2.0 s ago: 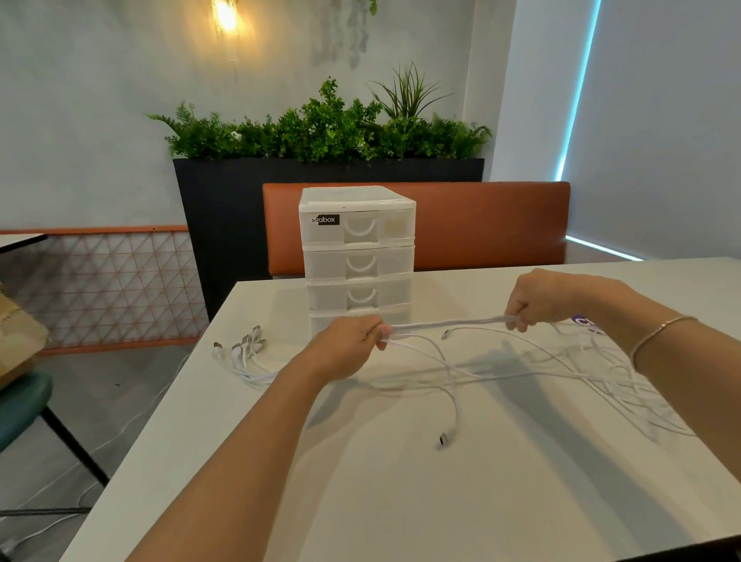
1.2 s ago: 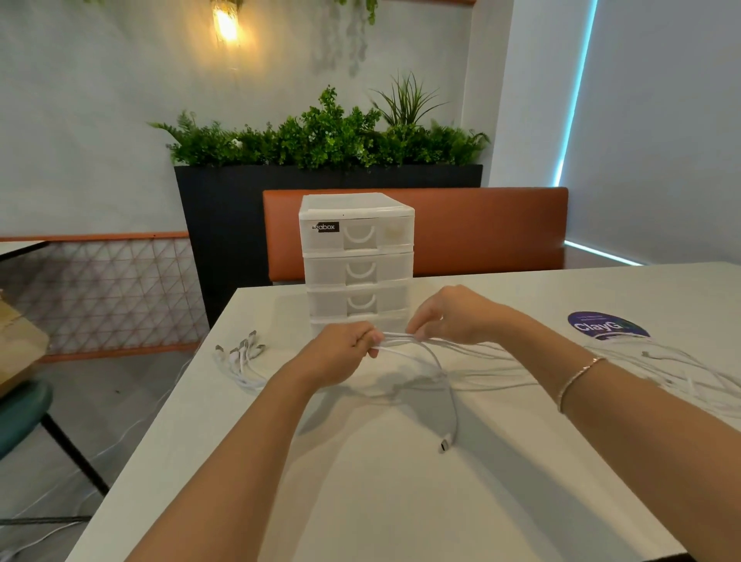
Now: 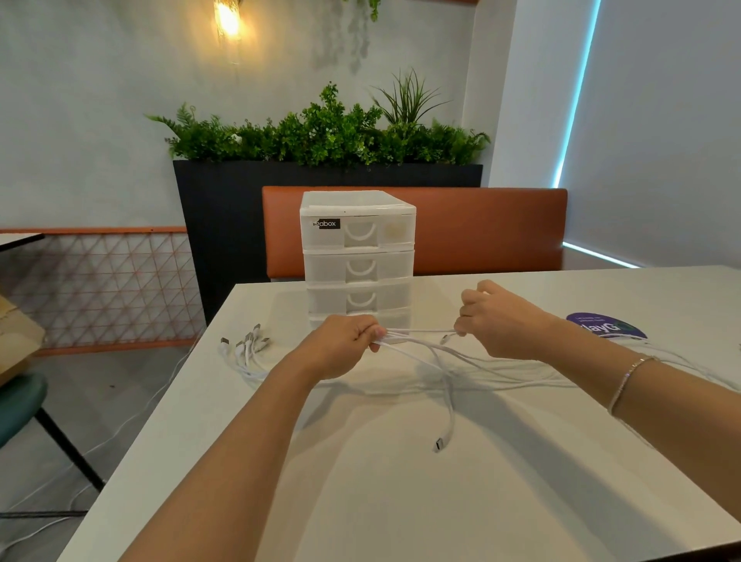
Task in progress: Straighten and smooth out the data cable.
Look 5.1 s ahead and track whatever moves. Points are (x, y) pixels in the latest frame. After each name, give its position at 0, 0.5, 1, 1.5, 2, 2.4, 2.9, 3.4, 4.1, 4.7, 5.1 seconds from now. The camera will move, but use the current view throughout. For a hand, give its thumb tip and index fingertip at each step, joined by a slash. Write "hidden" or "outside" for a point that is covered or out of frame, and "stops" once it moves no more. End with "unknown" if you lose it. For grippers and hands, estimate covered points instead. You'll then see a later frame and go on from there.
bundle of white data cables: (408, 336) (408, 333) (394, 332) (402, 326) (416, 330) (417, 328) (392, 327) (412, 332) (403, 327) (408, 335) (380, 337)
left hand: (379, 321)/(377, 346) (376, 320)/(377, 346) (388, 324)/(383, 347) (397, 323)/(398, 341) (397, 322)/(394, 342) (391, 322)/(387, 344) (381, 317)/(373, 341) (384, 324)/(381, 346) (394, 318)/(388, 341) (398, 335)/(400, 352) (308, 340)/(305, 358)
right hand: (471, 327)/(456, 331) (546, 323)/(536, 323) (394, 333)/(397, 346) (411, 333)/(410, 334) (455, 338)/(463, 353) (562, 328)/(547, 331) (399, 334)/(388, 326) (504, 333)/(495, 335) (407, 333)/(392, 334) (410, 309)/(417, 339) (444, 320)/(459, 347)

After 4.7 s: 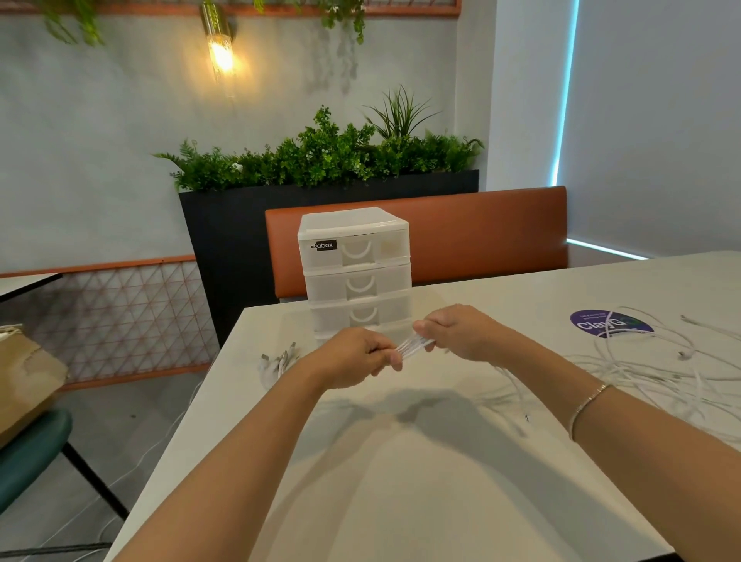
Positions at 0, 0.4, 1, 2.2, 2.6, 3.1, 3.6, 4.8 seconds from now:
bundle of white data cables: (409, 346) (383, 350) (354, 357) (438, 337) (433, 339) (396, 349) (367, 350) (456, 333)
left hand: (399, 348)/(403, 364) (314, 359)/(312, 376) (241, 370)/(251, 382) (420, 331)/(425, 355) (416, 330)/(421, 349) (321, 348)/(318, 368) (279, 348)/(276, 362) (428, 323)/(428, 344)
right hand: (409, 322)/(419, 351) (443, 329)/(460, 355) (437, 331)/(454, 357) (457, 330)/(478, 354) (446, 324)/(455, 349) (466, 324)/(479, 351) (452, 328)/(460, 351) (527, 367)/(525, 348)

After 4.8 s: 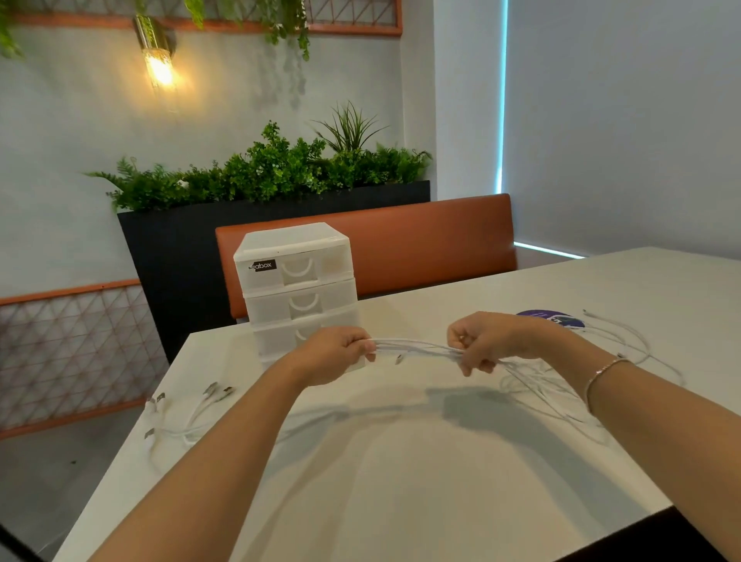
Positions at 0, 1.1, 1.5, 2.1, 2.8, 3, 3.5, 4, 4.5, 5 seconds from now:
bundle of white data cables: (399, 345) (371, 341) (369, 344) (377, 349) (368, 376) (340, 382) (334, 383) (395, 372) (398, 373) (400, 379)
left hand: (372, 337)/(373, 358) (349, 335)/(350, 356) (351, 333)/(351, 354) (365, 340)/(363, 359) (340, 375)/(336, 396) (272, 389)/(254, 405) (164, 397)/(178, 395) (392, 361)/(392, 367) (385, 358)/(392, 376) (387, 369)/(393, 382)
right hand: (468, 372)/(465, 355) (523, 287)/(534, 298) (585, 332)/(590, 289) (388, 348)/(389, 372) (399, 346)/(422, 375) (405, 353)/(429, 377) (398, 360)/(421, 382) (392, 357)/(411, 386) (406, 360)/(417, 385) (409, 366)/(415, 385)

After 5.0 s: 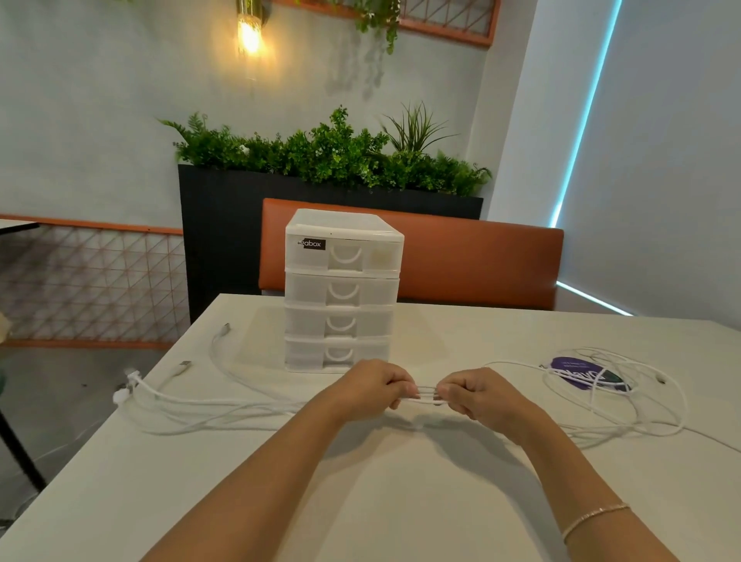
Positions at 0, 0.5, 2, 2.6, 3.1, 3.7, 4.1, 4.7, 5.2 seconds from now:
bundle of white data cables: (425, 395) (442, 392) (416, 334) (399, 385) (365, 393) (350, 417) (340, 418) (318, 433) (303, 436)
left hand: (414, 381)/(416, 397) (431, 379)/(428, 398) (430, 259)/(438, 279) (379, 293)/(394, 328) (343, 331)/(359, 350) (337, 349)/(351, 366) (350, 380)/(358, 395) (346, 361)/(349, 390) (326, 358)/(327, 385)
right hand: (437, 384)/(441, 407) (447, 396)/(445, 394) (417, 352)/(417, 364) (553, 463)/(551, 449) (671, 480)/(640, 446) (357, 363)/(386, 317) (346, 358)/(348, 345) (460, 334)/(465, 334) (514, 318)/(541, 285)

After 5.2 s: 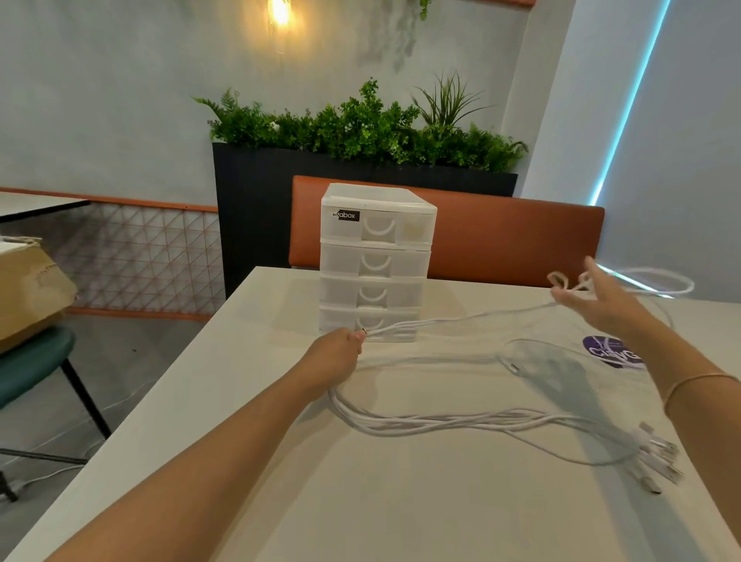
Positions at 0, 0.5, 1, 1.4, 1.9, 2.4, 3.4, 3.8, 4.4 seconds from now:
bundle of white data cables: (336, 396) (334, 401) (322, 398) (312, 397) (303, 397) (304, 397) (301, 402) stops
left hand: (358, 325)/(358, 351) (356, 325)/(355, 349) (352, 336)/(357, 362) (350, 347)/(362, 352) (342, 336)/(353, 356) (347, 336)/(351, 351) (342, 333)/(344, 346) (343, 332)/(345, 346) (353, 333)/(359, 352)
right hand: (545, 292)/(576, 261) (471, 330)/(469, 304) (380, 343)/(379, 350) (365, 337)/(361, 337) (530, 339)/(530, 347) (378, 334)/(370, 316) (482, 318)/(490, 291) (369, 338)/(379, 355) (376, 317)/(375, 331)

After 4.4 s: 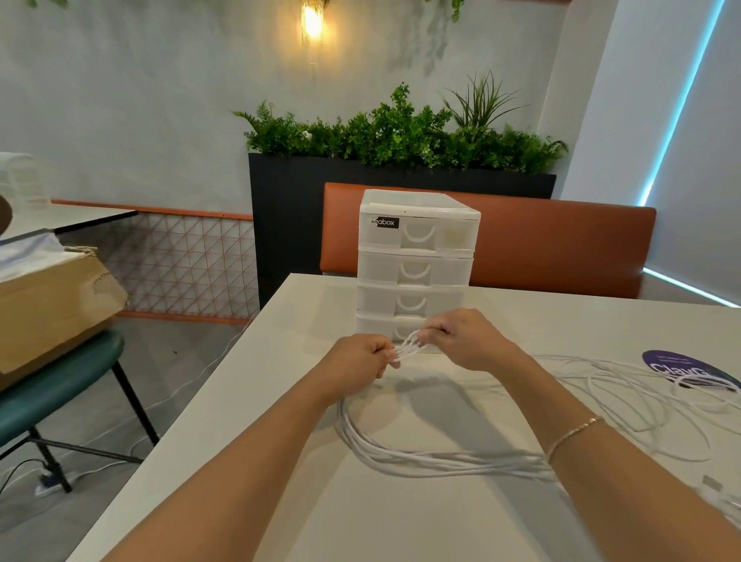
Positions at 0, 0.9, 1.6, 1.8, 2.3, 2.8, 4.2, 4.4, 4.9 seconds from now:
bundle of white data cables: (344, 415) (310, 411) (415, 351) (415, 344) (403, 343) (404, 345) (415, 346) (452, 344) (446, 344)
left hand: (392, 343)/(398, 363) (356, 345)/(360, 361) (404, 347)/(410, 353) (397, 343)/(403, 357) (387, 344)/(396, 353) (390, 334)/(400, 339) (395, 351)/(401, 350) (449, 344)/(446, 353) (431, 338)/(432, 360)
right hand: (416, 327)/(414, 341) (417, 345)/(413, 358) (468, 365)/(465, 356) (540, 350)/(538, 353) (510, 340)/(499, 287) (414, 354)/(415, 379) (466, 350)/(473, 368) (459, 346)/(458, 358) (604, 359)/(599, 359)

